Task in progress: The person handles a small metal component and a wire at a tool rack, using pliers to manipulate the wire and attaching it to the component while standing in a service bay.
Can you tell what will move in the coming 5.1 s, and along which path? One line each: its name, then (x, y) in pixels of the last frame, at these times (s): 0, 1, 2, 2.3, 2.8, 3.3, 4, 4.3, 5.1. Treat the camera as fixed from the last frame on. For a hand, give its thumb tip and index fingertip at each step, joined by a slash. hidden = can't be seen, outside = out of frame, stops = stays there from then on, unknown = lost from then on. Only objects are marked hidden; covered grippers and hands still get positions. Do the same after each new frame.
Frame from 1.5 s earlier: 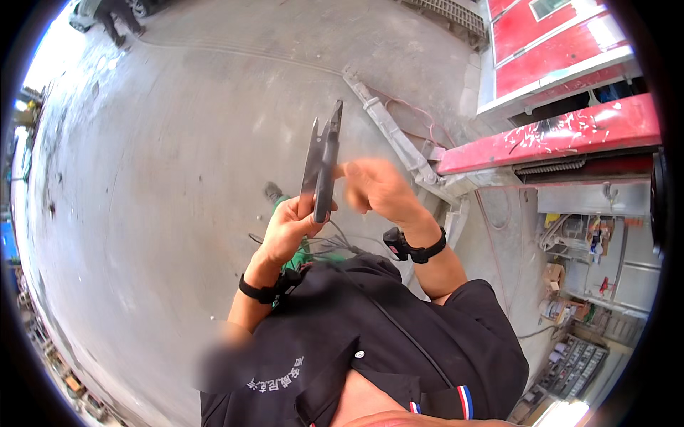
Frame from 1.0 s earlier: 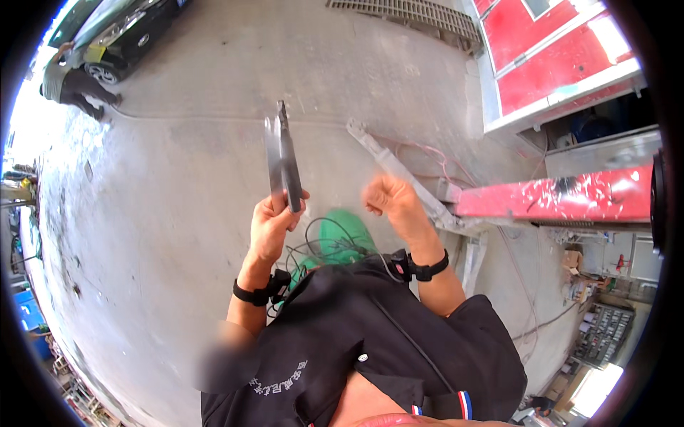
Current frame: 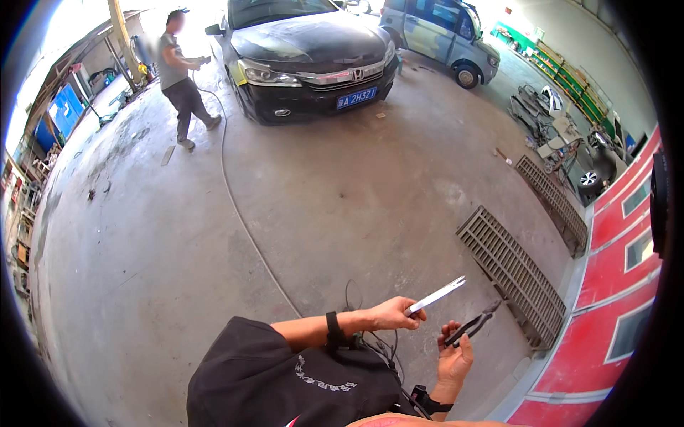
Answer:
black-handled pliers: (474, 323) (517, 152) (521, 112) (518, 97) (522, 90) (522, 81) (526, 77) (525, 75) (523, 64)
flat forked metal pry tool: (436, 296) (468, 130) (493, 91) (494, 85) (499, 77) (502, 72) (509, 69) (510, 65) (509, 57)
left hand: (418, 325)/(424, 319) (470, 146)/(472, 145) (493, 99)/(493, 97) (495, 92)/(495, 90) (499, 81)/(499, 79) (503, 76)/(502, 73) (509, 72)/(508, 70) (511, 69)/(510, 67) (510, 61)/(510, 59)
right hand: (464, 334)/(458, 323) (514, 155)/(508, 158) (517, 111)/(516, 114) (516, 97)/(514, 100) (517, 88)/(516, 92) (518, 79)/(517, 82) (522, 75)/(522, 78) (523, 74)/(522, 76) (521, 63)/(520, 65)

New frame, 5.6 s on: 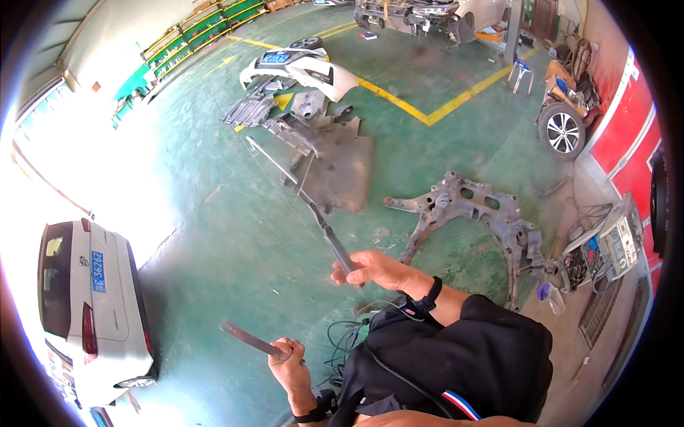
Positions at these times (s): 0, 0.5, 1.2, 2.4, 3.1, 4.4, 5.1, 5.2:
black-handled pliers: (333, 241) (237, 181) (208, 129) (191, 89) (190, 76) (197, 56) (206, 46) (205, 44)
flat forked metal pry tool: (253, 341) (191, 259) (163, 176) (160, 119) (160, 103) (170, 79) (181, 62) (181, 61)
left hand: (303, 345)/(288, 351) (219, 261)/(210, 266) (178, 182)/(171, 182) (167, 119)/(164, 120) (166, 103)/(163, 105) (175, 78)/(173, 79) (184, 63)/(182, 64) (184, 61)/(183, 62)
right hand: (350, 278)/(335, 268) (243, 205)/(243, 203) (204, 141)/(208, 142) (189, 92)/(192, 94) (189, 77)/(190, 80) (197, 57)/(198, 59) (205, 47)/(206, 48) (205, 45)/(205, 47)

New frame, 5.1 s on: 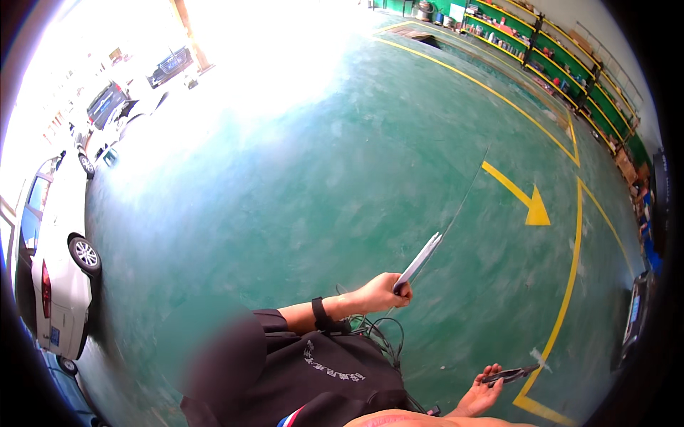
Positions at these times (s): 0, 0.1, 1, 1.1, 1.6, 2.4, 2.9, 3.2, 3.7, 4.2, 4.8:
black-handled pliers: (511, 374) (529, 351) (580, 249) (588, 236) (612, 200) (622, 175) (624, 169) (625, 170) (623, 179) (621, 169) (617, 166)
flat forked metal pry tool: (418, 263) (433, 244) (536, 169) (546, 163) (589, 148) (611, 150) (613, 146) (614, 142) (607, 136) (600, 130) (601, 122)
left hand: (406, 302)/(398, 295) (427, 285)/(419, 278) (537, 192)/(535, 186) (548, 185)/(546, 179) (593, 156)/(587, 158) (610, 147)/(607, 155) (611, 143)/(610, 151) (612, 138)/(611, 146) (607, 136)/(606, 140) (601, 132)/(601, 135) (602, 124)/(602, 126)
right hand: (502, 379)/(500, 366) (521, 359)/(520, 345) (577, 251)/(571, 249) (584, 238)/(579, 237) (609, 200)/(603, 203) (619, 174)/(615, 178) (622, 168)/(618, 172) (623, 168)/(620, 173) (621, 178)/(619, 179) (621, 170)/(618, 170) (617, 166)/(616, 166)

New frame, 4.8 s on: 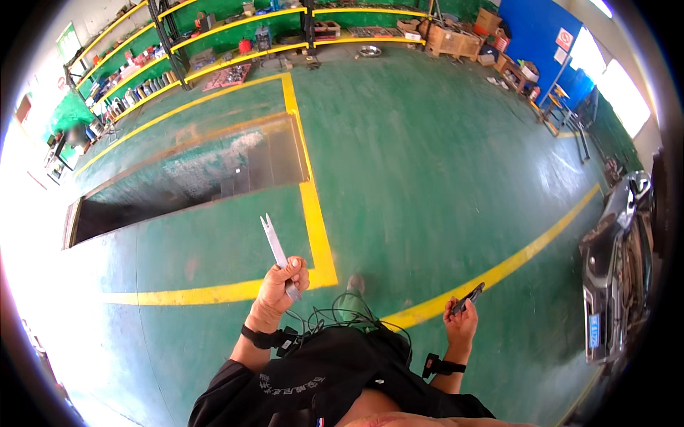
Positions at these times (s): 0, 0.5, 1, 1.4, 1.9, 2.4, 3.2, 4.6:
black-handled pliers: (468, 298) (458, 156) (443, 109) (418, 62) (391, 28) (371, 15) outside outside
flat forked metal pry tool: (278, 251) (298, 129) (312, 56) (312, 32) (312, 20) (313, 8) outside outside
left hand: (295, 257)/(299, 264) (312, 134)/(316, 139) (321, 60)/(324, 65) (319, 34)/(323, 38) (317, 21)/(318, 24) (317, 10)/(320, 11) outside/(300, 1) outside
right hand: (470, 298)/(461, 297) (458, 162)/(452, 164) (442, 109)/(437, 113) (418, 60)/(415, 65) (390, 29)/(387, 32) (369, 16)/(367, 18) outside outside

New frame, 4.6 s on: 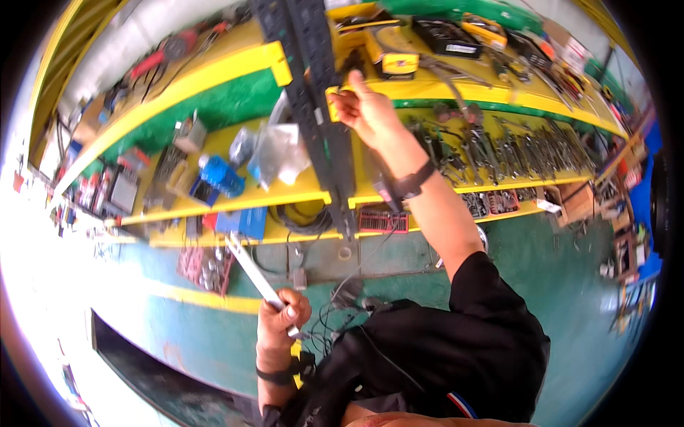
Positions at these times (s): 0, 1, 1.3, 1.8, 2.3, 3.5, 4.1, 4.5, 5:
flat forked metal pry tool: (260, 281) (258, 290) (278, 357) (272, 363) (266, 368) (268, 371) (266, 365) (275, 374) (279, 380)
left hand: (294, 311)/(298, 309) (262, 369)/(294, 294) (255, 380)/(277, 302) (247, 385)/(293, 352) (281, 379)/(324, 361) (277, 374)/(321, 358) (270, 378)/(319, 347) (289, 376)/(332, 332) (296, 366)/(324, 318)
right hand: (352, 74)/(341, 92) (265, 304)/(254, 308) (278, 363)/(290, 361) (259, 354)/(260, 344) (275, 385)/(273, 359) (276, 381)/(274, 356) (273, 375)/(259, 366) (279, 376)/(259, 373) (277, 373)/(265, 371)

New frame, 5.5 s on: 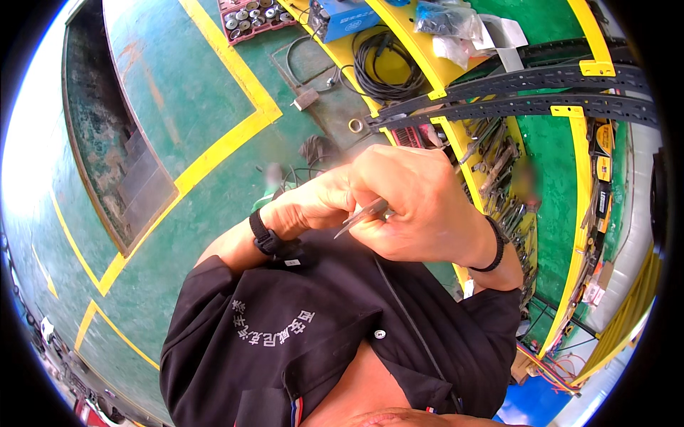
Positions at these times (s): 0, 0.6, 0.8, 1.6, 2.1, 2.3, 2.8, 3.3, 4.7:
flat forked metal pry tool: (367, 215) (423, 200) (425, 211) (420, 191) (382, 188) (366, 183) (352, 190) (353, 184) (344, 180)
left hand: (350, 201)/(400, 184) (349, 200)/(371, 173) (366, 207)/(362, 175) (359, 208)/(369, 175) (331, 196)/(332, 177) (316, 197)/(316, 177) (298, 202)/(306, 178) (306, 191)/(312, 172) (291, 183)/(323, 160)
right hand: (366, 196)/(376, 196) (375, 196)/(404, 191) (369, 202)/(400, 195) (368, 192)/(398, 183) (373, 200)/(398, 171) (363, 193)/(390, 176) (352, 201)/(387, 185) (354, 195)/(389, 184) (349, 180)/(381, 193)

